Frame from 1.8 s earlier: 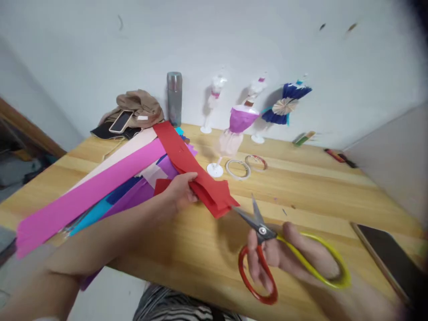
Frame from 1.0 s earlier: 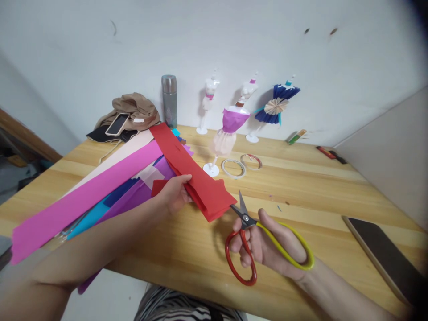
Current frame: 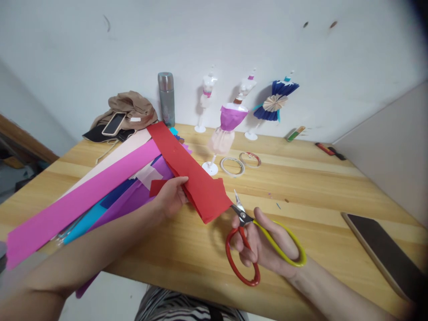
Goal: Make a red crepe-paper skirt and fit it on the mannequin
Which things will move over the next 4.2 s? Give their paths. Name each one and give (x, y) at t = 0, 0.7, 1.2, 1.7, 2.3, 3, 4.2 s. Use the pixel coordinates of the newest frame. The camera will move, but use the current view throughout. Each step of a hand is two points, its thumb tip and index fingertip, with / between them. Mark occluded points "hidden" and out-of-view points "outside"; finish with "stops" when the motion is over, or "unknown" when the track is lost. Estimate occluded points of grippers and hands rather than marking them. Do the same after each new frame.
scissors with red and yellow handles: (245, 218) (239, 217) (235, 219) (235, 215) stops
left hand: (191, 178)/(198, 177) (188, 181)/(188, 175) (164, 176)/(171, 180) (192, 175)/(199, 174) (190, 166)/(193, 161) (188, 173)/(193, 166) (189, 177)/(194, 170)
right hand: (251, 207)/(234, 227) (245, 210)/(227, 225) (241, 213)/(222, 228) (239, 209)/(221, 225) (246, 205)/(223, 218) (241, 205)/(220, 220) (246, 208)/(228, 227)

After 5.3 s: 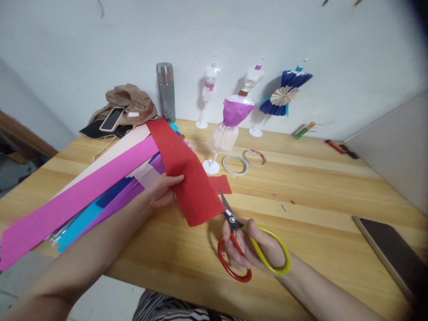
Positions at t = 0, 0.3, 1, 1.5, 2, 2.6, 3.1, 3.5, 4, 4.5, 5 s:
scissors with red and yellow handles: (234, 222) (235, 222) (233, 226) (235, 223) (235, 223) (237, 218) (239, 195) (237, 197) (236, 198) (231, 199) (227, 204)
long red crepe-paper strip: (185, 168) (185, 167) (185, 167) (184, 165) (185, 166) (189, 169) (193, 153) (192, 155) (193, 156) (189, 158) (184, 159)
left hand: (185, 177)/(190, 170) (184, 176)/(189, 169) (184, 178)/(190, 169) (183, 175)/(189, 169) (184, 177)/(190, 171) (191, 179)/(198, 174) (189, 156)/(196, 151) (187, 159)/(195, 152) (189, 161)/(197, 154) (185, 156)/(192, 155) (182, 155)/(188, 153)
right hand: (246, 218)/(224, 238) (249, 217)/(225, 239) (244, 222)/(223, 243) (244, 217)/(225, 237) (243, 218)/(224, 238) (244, 210)/(223, 231) (250, 183)/(225, 208) (249, 189)/(226, 212) (248, 189)/(222, 211) (239, 192)/(219, 213) (234, 197)/(217, 216)

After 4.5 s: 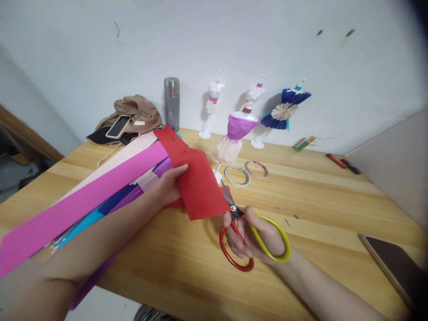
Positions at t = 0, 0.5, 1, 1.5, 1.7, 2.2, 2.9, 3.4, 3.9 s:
scissors with red and yellow handles: (235, 211) (231, 216) (234, 214) (237, 219) (235, 218) (236, 217) (235, 215) (244, 234) (250, 237)
long red crepe-paper strip: (193, 168) (189, 169) (190, 172) (191, 174) (190, 173) (192, 175) (191, 174) (183, 182) (183, 187)
left hand: (190, 166)/(196, 165) (187, 165)/(192, 163) (190, 170)/(192, 166) (190, 171)/(196, 167) (189, 172)/(190, 166) (190, 174)/(192, 167) (189, 172)/(192, 167) (185, 182)/(188, 175) (187, 186)/(188, 182)
right hand: (243, 205)/(223, 226) (238, 209)/(221, 229) (236, 209)/(219, 229) (240, 215)/(240, 255) (241, 210)/(238, 250) (242, 210)/(242, 253) (234, 210)/(238, 246) (238, 245)/(237, 247) (256, 227)/(250, 227)

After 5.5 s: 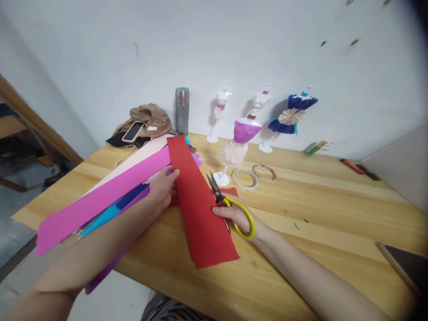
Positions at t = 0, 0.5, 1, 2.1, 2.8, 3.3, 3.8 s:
scissors with red and yellow handles: (221, 199) (221, 200) (222, 199) (225, 197) (226, 197) (228, 195) (230, 192)
long red crepe-paper strip: (195, 196) (195, 194) (195, 193) (199, 193) (204, 195) (209, 181) (203, 182)
right hand: (211, 210)/(208, 204) (210, 210)/(208, 208) (210, 209)/(207, 204) (213, 204)/(212, 198) (214, 201)/(219, 200) unknown

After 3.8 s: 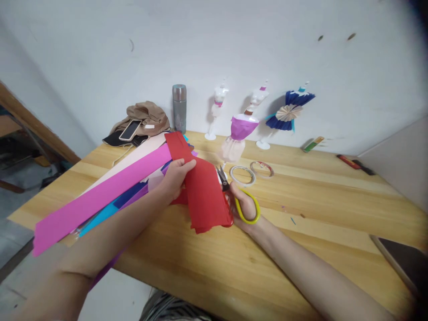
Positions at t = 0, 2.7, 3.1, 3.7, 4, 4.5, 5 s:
scissors with red and yellow handles: (228, 189) hidden hidden (241, 223) (242, 223) (240, 228) (243, 227)
left hand: (200, 162)/(198, 165) (207, 180)/(207, 180) (207, 181)/(206, 181) (213, 188)/(211, 186) (214, 189)/(211, 186) stops

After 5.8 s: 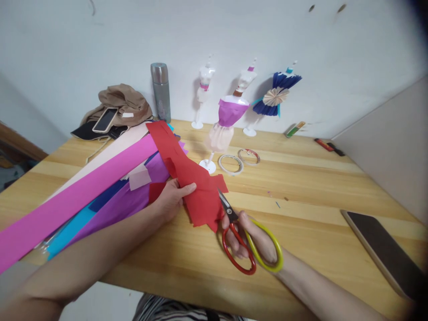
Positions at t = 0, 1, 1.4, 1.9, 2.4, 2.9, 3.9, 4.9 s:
right hand: (239, 209)/(222, 226) (241, 211)/(223, 236) (235, 208)/(229, 245) (235, 206)/(233, 240) (237, 209)/(231, 245) (238, 205)/(229, 245) (244, 209)/(226, 234) (237, 204)/(231, 237)

